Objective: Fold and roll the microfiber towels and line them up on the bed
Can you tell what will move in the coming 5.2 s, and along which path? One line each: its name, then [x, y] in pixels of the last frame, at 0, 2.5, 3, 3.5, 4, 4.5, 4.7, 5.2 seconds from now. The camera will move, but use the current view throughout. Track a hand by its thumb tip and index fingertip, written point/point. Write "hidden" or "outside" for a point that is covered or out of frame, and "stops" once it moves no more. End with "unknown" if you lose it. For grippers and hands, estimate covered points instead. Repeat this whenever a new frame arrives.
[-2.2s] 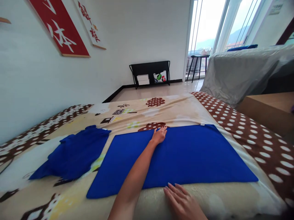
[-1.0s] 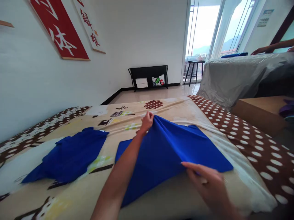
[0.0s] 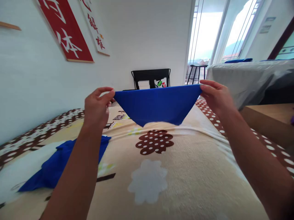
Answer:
blue microfiber towel: [158, 105] [163, 167] stops
left hand: [117, 95]/[113, 92] [131, 196]/[133, 186] [139, 207]/[140, 186] [153, 195]/[152, 176] [158, 158]/[159, 148] [156, 146]/[157, 137] [153, 143]/[153, 136] [147, 142]/[146, 135]
right hand: [201, 88]/[197, 85] [208, 193]/[204, 184] [199, 202]/[196, 181] [183, 192]/[181, 173] [167, 156]/[166, 146] [163, 146]/[161, 138] [164, 141]/[163, 135] [173, 138]/[175, 132]

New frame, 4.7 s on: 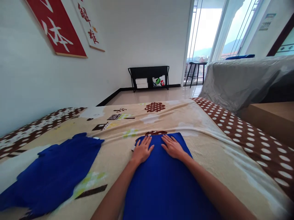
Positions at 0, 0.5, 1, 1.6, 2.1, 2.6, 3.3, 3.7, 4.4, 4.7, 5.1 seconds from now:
blue microfiber towel: [162, 172] [162, 172] [162, 172] [162, 172] [162, 172] [162, 172] [162, 172] [162, 172] [162, 172] [162, 172] [166, 180]
left hand: [152, 145]/[151, 137] [145, 144]/[143, 136] [149, 143]/[148, 136] [141, 137]/[139, 135] [140, 136]/[138, 134] [153, 140]/[155, 134] [158, 152]/[158, 142] [149, 163]/[148, 152] outside/[134, 219] outside outside
right hand: [164, 144]/[162, 136] [174, 140]/[175, 133] [170, 141]/[170, 134] [173, 140]/[174, 132] [178, 137]/[178, 131] [168, 139]/[166, 133] [166, 151]/[164, 141] [181, 158]/[180, 147] outside/[205, 209] outside/[206, 213] outside/[211, 213]

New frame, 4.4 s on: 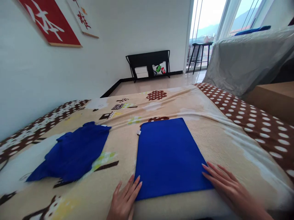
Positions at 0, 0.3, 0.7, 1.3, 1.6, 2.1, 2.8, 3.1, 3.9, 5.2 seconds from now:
blue microfiber towel: [169, 156] [169, 156] [168, 156] [168, 152] [167, 151] [167, 151] [167, 152] [167, 151] [166, 151] [166, 148]
left hand: [129, 201]/[143, 183] [137, 201]/[147, 187] [129, 196]/[140, 190] [135, 183]/[136, 178] [135, 182]/[141, 177] [146, 181]/[149, 178] [167, 188]/[173, 180] [170, 190]/[177, 178] [129, 189]/[141, 180] [164, 178]/[167, 165]
right hand: [214, 187]/[202, 175] [212, 190]/[203, 179] [217, 185]/[207, 179] [209, 170]/[206, 166] [206, 170]/[206, 166] [197, 180]/[189, 173] [209, 183]/[202, 173] [187, 191]/[176, 178] [209, 173]/[204, 168] [181, 175]/[173, 163]

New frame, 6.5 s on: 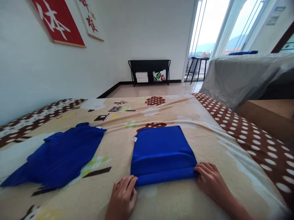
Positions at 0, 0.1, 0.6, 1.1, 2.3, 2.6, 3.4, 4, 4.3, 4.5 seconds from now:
blue microfiber towel: [162, 155] [162, 155] [162, 149] stops
left hand: [129, 189]/[138, 180] [130, 182]/[136, 178] [152, 174]/[155, 163] [153, 170]/[153, 157] [143, 162]/[142, 151] [159, 158]/[162, 148] [146, 149]/[147, 142] [150, 144]/[153, 137] [147, 140]/[148, 133] [143, 139]/[145, 132]
right hand: [202, 176]/[194, 172] [200, 171]/[195, 171] [176, 171]/[172, 159] [177, 163]/[173, 153] [178, 152]/[178, 143] [164, 155]/[161, 147] [177, 144]/[177, 137] [170, 142]/[169, 135] [170, 137]/[169, 130] [170, 135]/[170, 128]

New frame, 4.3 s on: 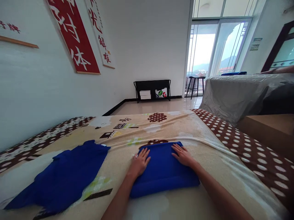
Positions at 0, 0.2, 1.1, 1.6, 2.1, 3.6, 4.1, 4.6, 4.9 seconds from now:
blue microfiber towel: [163, 168] [163, 169] [163, 167] [162, 168] [164, 167] [163, 177] [163, 177] [164, 177] [162, 174]
left hand: [150, 159]/[151, 151] [146, 157]/[148, 150] [159, 151]/[159, 144] [147, 153]/[148, 145] [134, 199]/[146, 186] [142, 201]/[143, 185] [142, 192]/[144, 178] [144, 180]/[144, 169] [159, 176]/[161, 164]
right hand: [172, 155]/[171, 147] [172, 153]/[172, 146] [163, 152]/[161, 145] [176, 148]/[176, 141] [199, 185]/[187, 179] [188, 194]/[182, 177] [184, 181]/[182, 169] [181, 172]/[179, 161] [167, 176]/[162, 164]

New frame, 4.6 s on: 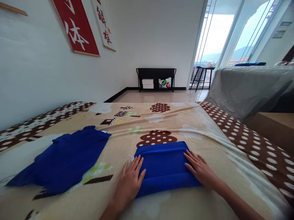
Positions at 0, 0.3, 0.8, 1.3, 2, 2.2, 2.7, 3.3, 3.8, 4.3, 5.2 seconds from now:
blue microfiber towel: [165, 168] [163, 166] [164, 169] [164, 166] [163, 172] [162, 171] [162, 170] [161, 168] [161, 168] [163, 170] [161, 173]
left hand: [145, 170]/[145, 158] [160, 168]/[163, 155] [147, 158]/[149, 146] [133, 201]/[145, 186] [138, 190]/[148, 177] [153, 194]/[165, 174] [159, 195]/[165, 177] [156, 180]/[156, 165] [154, 166]/[153, 155] [140, 167]/[142, 157] [143, 190]/[154, 173]
right hand: [184, 165]/[182, 154] [169, 168]/[164, 156] [180, 155]/[177, 144] [204, 188]/[192, 177] [197, 181]/[184, 170] [182, 189]/[169, 172] [177, 193]/[168, 176] [173, 175]/[170, 162] [169, 166]/[166, 155] [183, 161]/[179, 151] [189, 181]/[175, 169]

